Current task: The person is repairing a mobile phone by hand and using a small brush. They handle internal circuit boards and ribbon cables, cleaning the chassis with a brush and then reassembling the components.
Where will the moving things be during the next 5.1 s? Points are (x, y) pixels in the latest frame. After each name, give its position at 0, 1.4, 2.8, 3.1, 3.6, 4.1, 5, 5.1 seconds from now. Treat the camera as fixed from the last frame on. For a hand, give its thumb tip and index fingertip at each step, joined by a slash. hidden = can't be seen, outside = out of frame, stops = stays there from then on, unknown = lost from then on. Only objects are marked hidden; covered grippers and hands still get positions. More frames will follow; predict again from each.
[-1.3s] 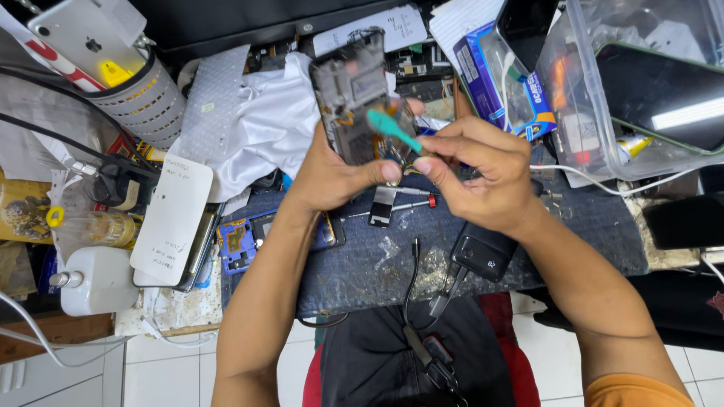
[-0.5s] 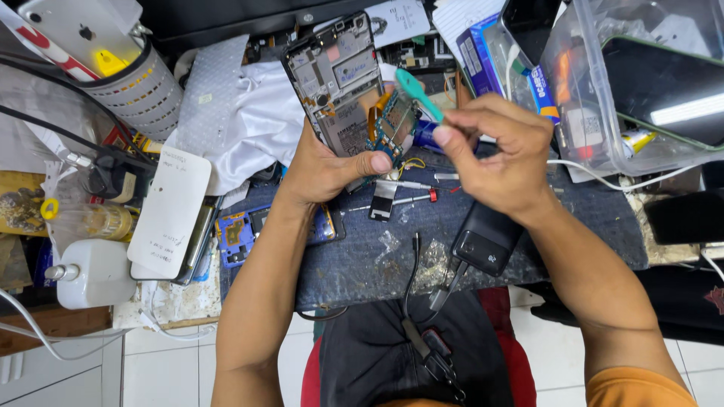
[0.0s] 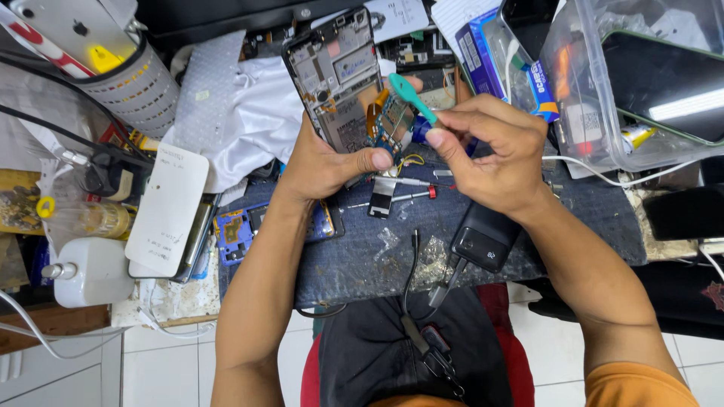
green toothbrush: (437, 122) (425, 144) (481, 102) (429, 137) (416, 145) (419, 140) (430, 125) (428, 135)
opened smartphone chassis with screen: (342, 86) (347, 89) (358, 120) (328, 97) (329, 94) (343, 92) stops
blue-green phone motherboard: (393, 121) (394, 118) (387, 156) (370, 102) (373, 97) (391, 119) (395, 122) (395, 126)
left hand: (392, 166)/(387, 86) (400, 162)/(391, 86) (352, 179)/(397, 97) (354, 139)/(368, 64) (359, 138)/(370, 64) (382, 152)/(384, 76) (388, 165)/(380, 78) (390, 168)/(386, 83)
right hand: (427, 145)/(429, 131) (428, 151)/(429, 135) (485, 114)/(472, 114) (427, 151)/(432, 135) (415, 161)/(420, 150) (417, 153)/(422, 137) (429, 140)/(432, 128) (430, 140)/(433, 129)

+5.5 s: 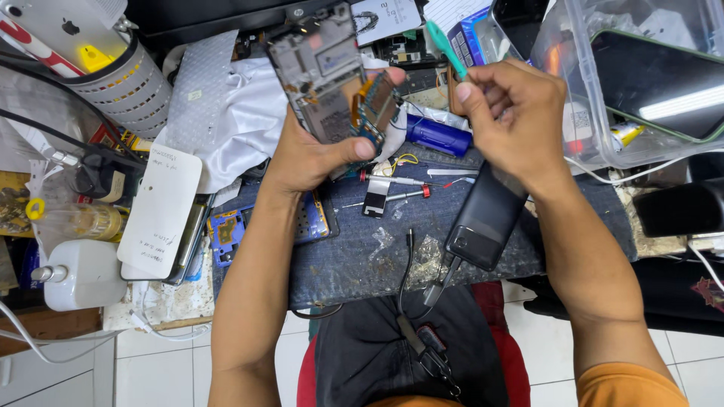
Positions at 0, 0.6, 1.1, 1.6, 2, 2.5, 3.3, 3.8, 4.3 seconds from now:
green toothbrush: (462, 71) (432, 93) hidden hidden hidden hidden hidden hidden hidden
opened smartphone chassis with screen: (326, 84) (370, 116) (402, 142) (409, 151) (413, 154) (420, 149) (419, 151) (412, 152) (411, 152)
blue-green phone motherboard: (379, 107) (402, 134) (431, 108) (426, 115) (428, 116) (432, 118) (431, 122) (425, 113) (420, 119)
left hand: (377, 151)/(360, 60) (387, 152)/(392, 96) (419, 145)/(414, 91) (423, 149)/(421, 100) (425, 150)/(425, 104) (434, 150)/(428, 102) (434, 153)/(423, 102) (420, 140)/(424, 100) (420, 146)/(419, 111)
right hand: (463, 89)/(466, 79) (417, 143)/(425, 131) (445, 104)/(451, 89) (437, 111)/(444, 98) (434, 110)/(446, 92) (442, 110)/(463, 91) (445, 113)/(462, 102) (451, 112)/(446, 86) (443, 120)/(443, 105)

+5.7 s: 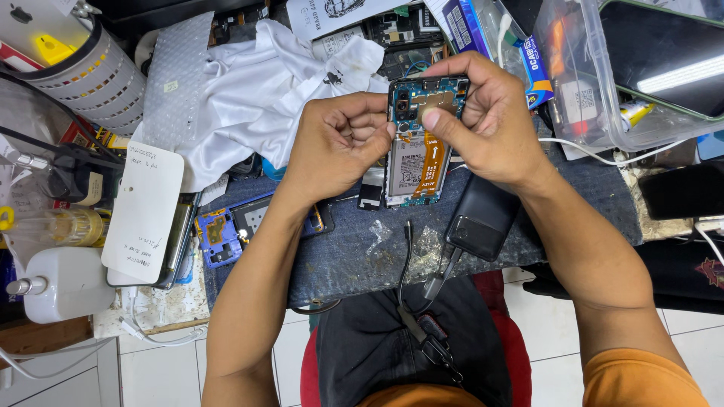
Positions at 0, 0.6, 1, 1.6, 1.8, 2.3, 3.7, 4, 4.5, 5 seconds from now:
opened smartphone chassis with screen: (421, 140) (421, 135) (420, 136) (418, 135) (416, 135) (415, 132) (399, 101) (394, 93) (399, 95) (415, 114)
blue-green phone motherboard: (428, 105) (427, 104) (426, 107) (423, 106) (422, 106) (421, 103) (386, 58) (375, 57) (376, 61) (383, 89)
left hand: (392, 128)/(400, 105) (395, 136)/(399, 104) (408, 135)/(401, 106) (405, 131)/(399, 101) (404, 131)/(399, 99) (403, 128)/(397, 95) (365, 97)/(363, 89) (359, 96)/(355, 94) (364, 101)/(355, 101) (398, 143)/(375, 119)
right hand: (424, 118)/(428, 77) (423, 122)/(431, 78) (422, 122)/(429, 77) (426, 121)/(421, 77) (426, 122)/(419, 77) (424, 119)/(422, 75) (392, 157)/(427, 63) (380, 158)/(384, 83) (391, 152)/(383, 92) (430, 162)/(402, 107)

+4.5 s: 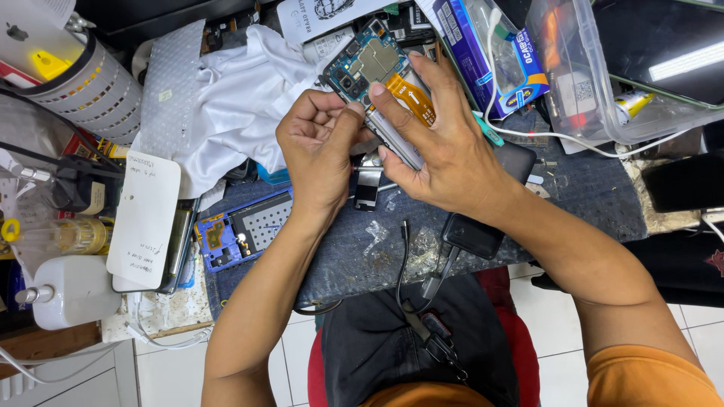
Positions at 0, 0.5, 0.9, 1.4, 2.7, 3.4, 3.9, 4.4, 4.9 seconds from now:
opened smartphone chassis with screen: (390, 96) (406, 115) (410, 123) (401, 136) (402, 180) (410, 192) (409, 191) (393, 239) (376, 254)
blue-green phone motherboard: (365, 63) (373, 91) (374, 100) (370, 130) hidden hidden hidden hidden (336, 245)
short black charging cable: (403, 302) (403, 302) (403, 302) (403, 302) (463, 299) (450, 308) (443, 305) (450, 316) (451, 308)
left hand: (356, 104)/(348, 104) (390, 144)/(366, 121) (386, 142)/(370, 125) (381, 141)/(368, 122) (370, 163)/(365, 147) (375, 170)/(368, 153) (381, 179)/(372, 161) (359, 238)/(347, 226) (344, 263)/(335, 262)
right hand: (385, 153)/(372, 94) (423, 161)/(392, 108) (429, 165)/(394, 119) (427, 158)/(384, 123) (493, 234)/(496, 221) (470, 245)/(471, 230) (468, 238)/(468, 225) (453, 259)/(450, 247) (443, 271)/(444, 259)

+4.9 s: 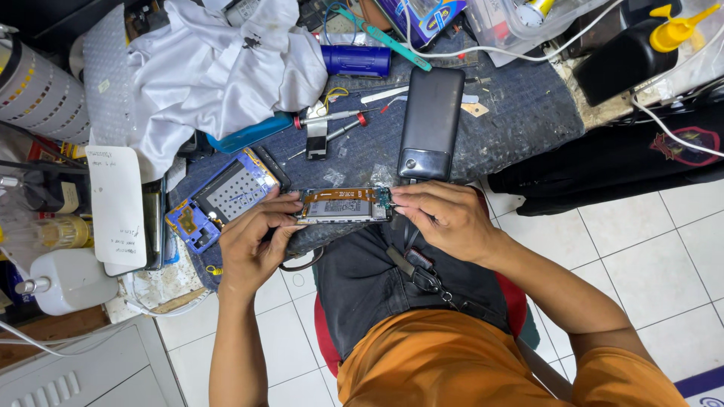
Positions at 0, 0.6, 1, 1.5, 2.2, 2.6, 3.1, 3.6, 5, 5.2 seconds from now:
opened smartphone chassis with screen: (330, 206) (332, 209) (332, 209) (336, 205) (349, 216) (360, 183) (334, 231) (322, 240) (332, 189) (319, 153)
blue-green phone motherboard: (288, 205) (291, 207) (290, 207) hidden hidden hidden (294, 208) (287, 224) hidden hidden
left hand: (302, 220)/(292, 221) (303, 224)/(292, 224) (305, 223)/(293, 223) (307, 211)/(293, 201) (343, 191)/(339, 172) (348, 172)/(349, 124) (304, 219)/(314, 210) (292, 217)/(296, 223) (317, 176)/(311, 154) (308, 133)/(302, 114)
right hand: (401, 210)/(398, 199) (400, 212)/(403, 205) (401, 213)/(395, 201) (383, 218)/(383, 206) (371, 245)/(377, 232) (379, 231)/(381, 214) (375, 242)/(380, 238) (370, 246)/(371, 243) (356, 230)/(367, 216) (343, 211)/(339, 188)

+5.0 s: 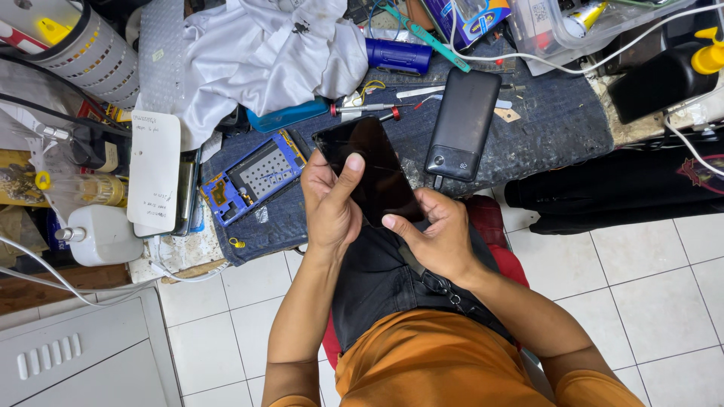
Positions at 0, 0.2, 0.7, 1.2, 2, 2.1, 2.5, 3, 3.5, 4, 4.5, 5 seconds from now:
opened smartphone chassis with screen: (369, 173) (362, 137) (338, 49) (336, 59) (339, 69) (339, 70) (340, 71) (335, 58) (277, 92) (282, 93) (297, 43) (302, 40)
short black charging cable: hidden hidden (392, 210) (375, 205) (376, 213) (376, 212) (377, 213) (379, 209) (368, 198) (369, 202) (377, 192) (377, 196)
left hand: (361, 156)/(356, 136) (357, 115)/(353, 97) (333, 12)/outside (287, 14)/(318, 38) (278, 17)/(321, 37) (279, 17)/(321, 34) (279, 17)/(324, 28) (308, 20)/(324, 16) (209, 31)/(271, 59) (230, 25)/(278, 40) (247, 13)/(261, 4) (279, 18)/(269, 10)
right hand: (385, 217)/(396, 206) (376, 197)/(374, 174) (356, 125)/(346, 104) (350, 129)/(340, 110) (352, 138)/(342, 118) (352, 139)/(343, 119) (353, 140)/(344, 119) (353, 128)/(345, 106) (345, 173)/(330, 116) (343, 163)/(332, 116) (348, 101)/(351, 90) (348, 100)/(348, 88)

